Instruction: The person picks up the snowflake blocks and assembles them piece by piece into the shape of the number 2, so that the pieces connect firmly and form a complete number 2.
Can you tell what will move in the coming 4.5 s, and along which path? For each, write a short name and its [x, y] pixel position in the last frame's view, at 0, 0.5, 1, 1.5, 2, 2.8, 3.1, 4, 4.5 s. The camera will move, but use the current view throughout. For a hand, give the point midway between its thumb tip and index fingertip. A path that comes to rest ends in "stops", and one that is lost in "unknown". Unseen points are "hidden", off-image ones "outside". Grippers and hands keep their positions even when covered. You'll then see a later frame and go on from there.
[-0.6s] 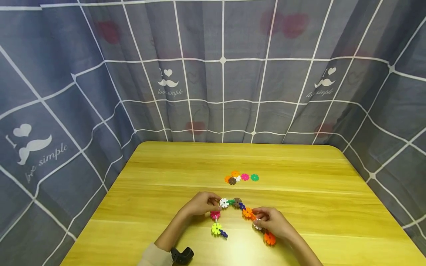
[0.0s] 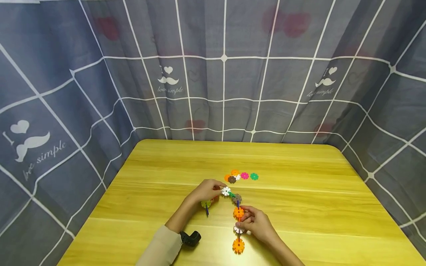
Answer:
orange and white snowflake block chain: [238, 229] [237, 230] [242, 231] [257, 230] [260, 228] [258, 220] [260, 225] [253, 222] [257, 221]
blue snowflake block: [238, 205] [239, 206] [239, 206] [244, 209] [247, 205] [242, 199] [241, 202] [236, 196] [240, 201]
left hand: [223, 191] [220, 189] [229, 190] [235, 204] [229, 201] [241, 203] [241, 207] [237, 199] [239, 204]
right hand: [237, 217] [239, 215] [238, 217] [247, 218] [251, 215] [245, 202] [245, 209] [245, 207] [248, 207]

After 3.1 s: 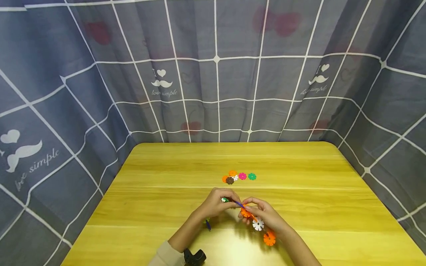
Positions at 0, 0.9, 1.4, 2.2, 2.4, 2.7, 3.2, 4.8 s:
blue snowflake block: [238, 203] [234, 197] [238, 202] [239, 208] [240, 206] [237, 201] [223, 191] hidden
left hand: [238, 208] [235, 200] [237, 205] [238, 210] [239, 209] [237, 204] [225, 196] unknown

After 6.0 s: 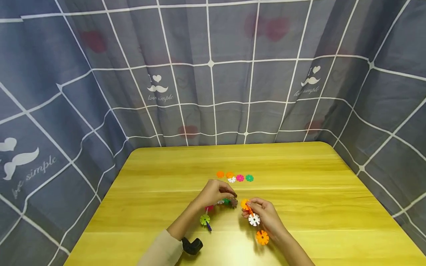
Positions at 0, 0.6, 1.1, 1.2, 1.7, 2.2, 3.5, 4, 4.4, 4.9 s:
curved multicolored snowflake block chain: [221, 202] [221, 202] [221, 202] [221, 202] [214, 208] [209, 213] [222, 203] [223, 205] stops
orange and white snowflake block chain: [254, 219] [255, 219] [255, 224] [255, 226] [256, 227] [256, 225] [255, 224] [255, 225] [253, 232] [255, 233]
brown snowflake block: [232, 195] [234, 198] [235, 205] [233, 207] [235, 209] [243, 203] [242, 202] [241, 204] [240, 208] [238, 210]
left hand: [233, 197] [236, 202] [236, 208] [235, 211] [237, 213] [234, 198] [235, 199] [235, 200] [236, 203] [236, 207]
right hand: [245, 207] [245, 206] [242, 213] [242, 216] [243, 216] [245, 203] [243, 206] [242, 208] [240, 211] [238, 214]

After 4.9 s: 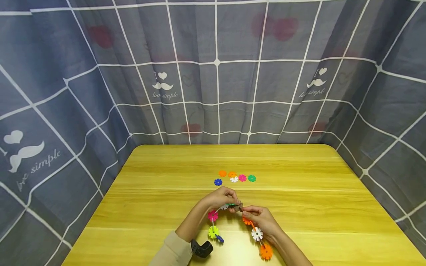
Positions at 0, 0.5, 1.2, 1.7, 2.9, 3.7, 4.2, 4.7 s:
curved multicolored snowflake block chain: [224, 207] [227, 195] [223, 191] [223, 192] [223, 179] [221, 177] [217, 177] [219, 180]
orange and white snowflake block chain: [257, 233] [253, 226] [235, 226] [237, 228] [232, 206] [232, 202] [229, 204] [227, 210]
brown snowflake block: [241, 210] [243, 203] [235, 205] [235, 206] [233, 191] [232, 185] [229, 186] [228, 193]
green snowflake block: [252, 178] [252, 178] [252, 178] [252, 178] [244, 212] [240, 214] [236, 218] [232, 224]
left hand: [238, 206] [233, 192] [218, 194] [215, 198] [228, 222] [230, 216] [228, 221] [224, 226]
right hand: [241, 214] [242, 204] [238, 219] [254, 190] [245, 215] [240, 218] [237, 223] [231, 230]

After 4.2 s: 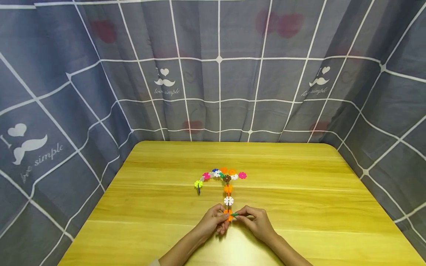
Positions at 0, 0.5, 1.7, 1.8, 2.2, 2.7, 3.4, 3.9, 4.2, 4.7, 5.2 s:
curved multicolored snowflake block chain: [217, 174] [219, 176] [221, 175] [221, 176] [222, 176] [223, 179] [212, 183] [211, 182] [219, 183] [224, 178] [229, 178]
orange and white snowflake block chain: [228, 201] [226, 207] [226, 204] [226, 205] [226, 206] [225, 210] [212, 218] [213, 216] [213, 216] [220, 208] [225, 207]
brown snowflake block: [228, 183] [227, 190] [229, 188] [229, 189] [230, 189] [229, 192] [218, 199] [218, 198] [222, 200] [228, 194] [232, 192]
green snowflake block: [235, 215] [231, 220] [231, 214] [231, 214] [228, 216] [227, 221] [215, 229] [214, 227] [212, 226] [219, 217] [224, 215]
pink snowflake block: [242, 175] [242, 175] [242, 175] [242, 175] [242, 175] [242, 175] [242, 175] [243, 176] [245, 181] [244, 197] [235, 214]
left hand: [227, 218] [223, 223] [221, 221] [221, 221] [221, 223] [220, 228] [208, 228] [215, 232] [214, 230] [223, 221] [227, 219]
right hand: [236, 220] [230, 227] [229, 218] [228, 219] [230, 220] [227, 226] [241, 191] [239, 177] [244, 181] [245, 198] [235, 216]

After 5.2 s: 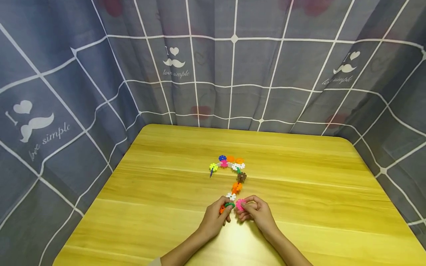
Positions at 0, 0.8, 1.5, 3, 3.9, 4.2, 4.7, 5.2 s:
curved multicolored snowflake block chain: [236, 167] [239, 168] [239, 168] [231, 168] [217, 166] stops
orange and white snowflake block chain: [231, 197] [232, 197] [232, 197] [229, 201] [211, 197] stops
blue snowflake block: [222, 158] [222, 158] [222, 158] [222, 158] [222, 158] [222, 158] [224, 157] [267, 180]
brown snowflake block: [240, 183] [242, 183] [243, 184] [235, 185] [220, 182] stops
green snowflake block: [230, 205] [231, 207] [231, 208] [230, 211] [211, 207] stops
pink snowflake block: [241, 205] [240, 208] [239, 208] [236, 209] [218, 206] stops
left hand: [232, 208] [232, 210] [232, 211] [218, 212] [197, 202] [187, 170] [191, 170] [200, 186]
right hand: [241, 206] [240, 207] [238, 209] [235, 209] [244, 174] [237, 161] [223, 161] [266, 186]

